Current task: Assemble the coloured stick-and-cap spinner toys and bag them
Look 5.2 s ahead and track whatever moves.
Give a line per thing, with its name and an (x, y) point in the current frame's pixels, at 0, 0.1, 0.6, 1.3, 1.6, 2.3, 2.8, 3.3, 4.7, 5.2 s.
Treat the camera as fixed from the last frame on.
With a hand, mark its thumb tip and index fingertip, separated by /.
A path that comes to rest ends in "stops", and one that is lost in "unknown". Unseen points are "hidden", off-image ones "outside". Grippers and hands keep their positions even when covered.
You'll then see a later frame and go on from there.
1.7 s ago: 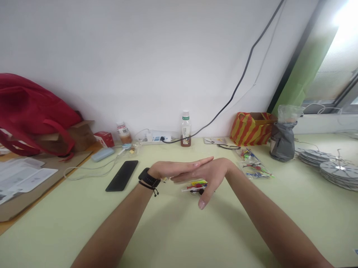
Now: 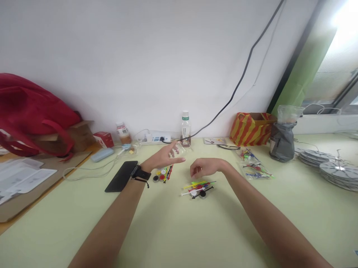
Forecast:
clear plastic bag: (183, 150) (184, 150) (186, 154) (186, 155) (186, 155) (185, 159) (189, 163) (188, 160) (185, 156) (189, 153)
green spinner toy: (201, 183) (201, 183) (202, 183) (208, 162) (209, 150) (191, 156) (189, 162) (177, 167) (173, 165) (181, 165)
yellow spinner toy: (194, 184) (194, 184) (194, 184) (194, 184) (194, 184) (194, 184) (194, 184) (194, 184) (208, 162) (208, 137)
left hand: (184, 160)/(182, 143) (185, 161)/(184, 145) (184, 161)/(187, 148) (185, 162)/(189, 152) (184, 161)/(189, 153) (189, 161)/(196, 153) (193, 168)/(200, 158) (188, 160)/(195, 155) (186, 156)/(193, 149) (188, 162)/(191, 144)
right hand: (196, 181)/(194, 181) (198, 181)/(197, 181) (210, 190)/(202, 184) (209, 160)/(209, 160) (213, 147)/(210, 147) (196, 151)/(196, 150) (197, 160)/(194, 159) (198, 142)/(196, 151) (208, 169)/(206, 169) (212, 130)/(211, 130)

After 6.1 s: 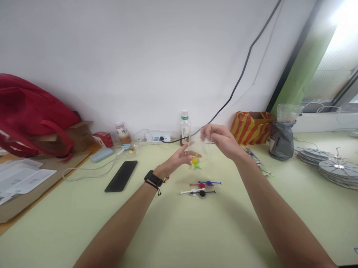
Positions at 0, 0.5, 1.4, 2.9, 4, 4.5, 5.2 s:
clear plastic bag: (196, 153) (194, 154) (191, 164) (188, 162) (187, 163) (190, 163) (191, 165)
green spinner toy: (196, 165) (193, 157) hidden hidden hidden hidden hidden
yellow spinner toy: (195, 160) (190, 157) (189, 165) hidden (186, 165) (188, 166) (191, 168)
blue spinner toy: (209, 182) (209, 182) (211, 161) (188, 162) (190, 163) (193, 164) (195, 164)
red spinner toy: (201, 185) (201, 185) (201, 185) (201, 185) (204, 184) (200, 139) (194, 146)
left hand: (195, 159)/(198, 143) (199, 164)/(197, 157) (199, 168)/(196, 160) (196, 166)/(195, 161) (196, 169)/(193, 161) (199, 170)/(195, 159) (200, 170)/(197, 160)
right hand: (208, 139)/(209, 140) (215, 136)/(209, 133) (214, 157)/(211, 159) (201, 187)/(195, 184) (202, 183)/(196, 183) (203, 136)/(202, 136) (205, 145)/(196, 146)

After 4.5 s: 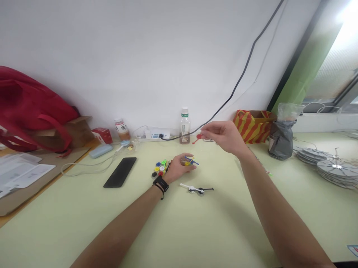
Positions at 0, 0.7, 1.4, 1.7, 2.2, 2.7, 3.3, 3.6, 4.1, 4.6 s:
red spinner toy: (199, 136) (193, 144) (189, 156) (189, 159) (188, 157) (189, 159) (191, 161) (191, 160) (191, 160) hidden
white spinner toy: (192, 188) (192, 188) (192, 188) (192, 188) (187, 187) (192, 146) (200, 138) (197, 140) (195, 153) (194, 159)
right hand: (202, 133)/(201, 133) (204, 143)/(195, 144) (194, 148)/(191, 147) (194, 147)/(193, 148) (191, 188)/(187, 187) (194, 143)/(191, 143) (202, 136)/(197, 135) (205, 139)/(201, 140) (201, 148)/(197, 150) (196, 149)/(198, 154)

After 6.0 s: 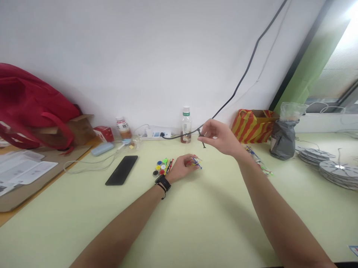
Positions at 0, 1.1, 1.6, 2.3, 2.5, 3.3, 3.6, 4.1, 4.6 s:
clear plastic bag: (196, 162) (196, 163) (196, 162) (196, 162) (199, 163) (191, 159) (191, 155) (195, 154) (191, 186)
green spinner toy: hidden hidden hidden hidden (198, 169) hidden hidden (193, 164) (190, 195)
yellow spinner toy: hidden hidden hidden hidden (195, 167) hidden hidden hidden (189, 192)
blue spinner toy: (197, 164) (197, 165) (198, 164) (198, 164) (202, 168) (190, 166) (192, 161) (197, 160) (193, 190)
red spinner toy: hidden hidden hidden hidden hidden hidden hidden (188, 158) (185, 187)
black spinner toy: (201, 137) (197, 151) (194, 155) (194, 159) (201, 160) (191, 161) (192, 155) (194, 154) (192, 183)
left hand: (201, 168)/(199, 160) (200, 168)/(200, 161) (201, 165)/(200, 163) (199, 162)/(199, 157) (194, 151)/(198, 150) (191, 143)/(192, 144) (187, 138)/(188, 139) (191, 146)/(190, 144) (188, 167)/(185, 168)
right hand: (198, 139)/(204, 136) (199, 152)/(201, 158) (196, 155)/(198, 160) (203, 155)/(196, 158) (203, 151)/(199, 155) (189, 157)/(192, 151) (198, 149)/(196, 146) (203, 131)/(205, 126) (200, 167)/(199, 169)

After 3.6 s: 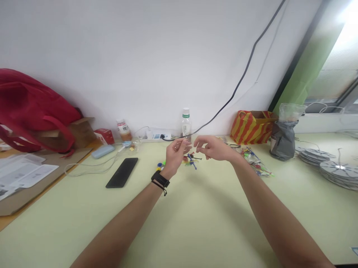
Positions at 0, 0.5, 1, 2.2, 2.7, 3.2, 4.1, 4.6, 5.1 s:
clear plastic bag: (191, 157) (195, 156) (192, 188) (192, 195) (191, 196) (191, 193) (192, 186) (196, 191) (192, 186)
green spinner toy: hidden (194, 166) (190, 197) (191, 207) (192, 209) (191, 205) (193, 196) (196, 202) (192, 195)
yellow spinner toy: hidden hidden (189, 194) (189, 200) (190, 204) (189, 199) (189, 192) (194, 198) (189, 191)
blue spinner toy: (192, 162) (197, 162) (194, 192) (196, 200) (195, 202) (195, 198) (196, 190) (200, 195) (196, 189)
red spinner toy: hidden (189, 160) (185, 188) (185, 199) (184, 201) (184, 197) (186, 189) (190, 194) (186, 188)
black spinner toy: (192, 156) (194, 156) (192, 184) (193, 193) (192, 196) (191, 191) (193, 184) (197, 189) (193, 183)
left hand: (187, 140)/(188, 141) (191, 148)/(190, 145) (188, 169)/(185, 169) (189, 176)/(189, 171) (189, 176)/(189, 176) (186, 174)/(185, 172) (185, 173)/(183, 168) (189, 176)/(187, 171) (184, 172)/(183, 167)
right hand: (198, 151)/(196, 148) (202, 132)/(205, 128) (200, 169)/(199, 171) (198, 173)/(198, 174) (197, 175)/(197, 178) (198, 175)/(197, 174) (202, 171)/(200, 166) (197, 173)/(198, 175) (200, 171)/(200, 172)

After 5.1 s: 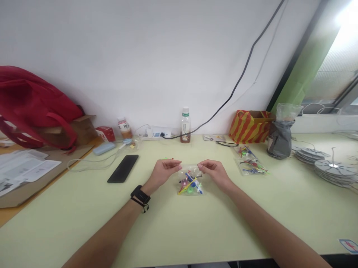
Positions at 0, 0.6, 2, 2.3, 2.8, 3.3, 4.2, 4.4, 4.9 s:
clear plastic bag: (190, 181) (191, 179) (189, 183) (191, 188) (189, 193) (189, 185) (211, 160) (211, 158) (226, 154)
green spinner toy: (190, 190) (190, 187) (189, 188) (190, 195) (189, 200) (188, 192) hidden hidden hidden
yellow spinner toy: (187, 186) (186, 185) (185, 186) (185, 193) (185, 197) (185, 190) hidden hidden hidden
blue spinner toy: (194, 184) (194, 183) (193, 183) (195, 190) (193, 194) (192, 187) hidden hidden hidden
red spinner toy: (184, 183) (185, 181) (184, 182) (184, 186) (183, 193) (182, 186) hidden hidden hidden
pile of coloured sticks and caps: (162, 164) (162, 164) (162, 164) (162, 164) (162, 164) (162, 164) (169, 166) stops
left hand: (183, 168)/(182, 164) (181, 168)/(182, 166) (185, 170)/(186, 173) (190, 175)/(192, 177) (188, 179)/(187, 181) (185, 173)/(178, 176) (174, 173)/(176, 162) stops
right hand: (198, 167)/(198, 168) (201, 167)/(199, 166) (196, 171)/(195, 171) (192, 175)/(191, 179) (194, 179)/(202, 183) (198, 174)/(199, 177) (215, 166)/(210, 167) (217, 165)/(211, 164) (218, 164)/(216, 154)

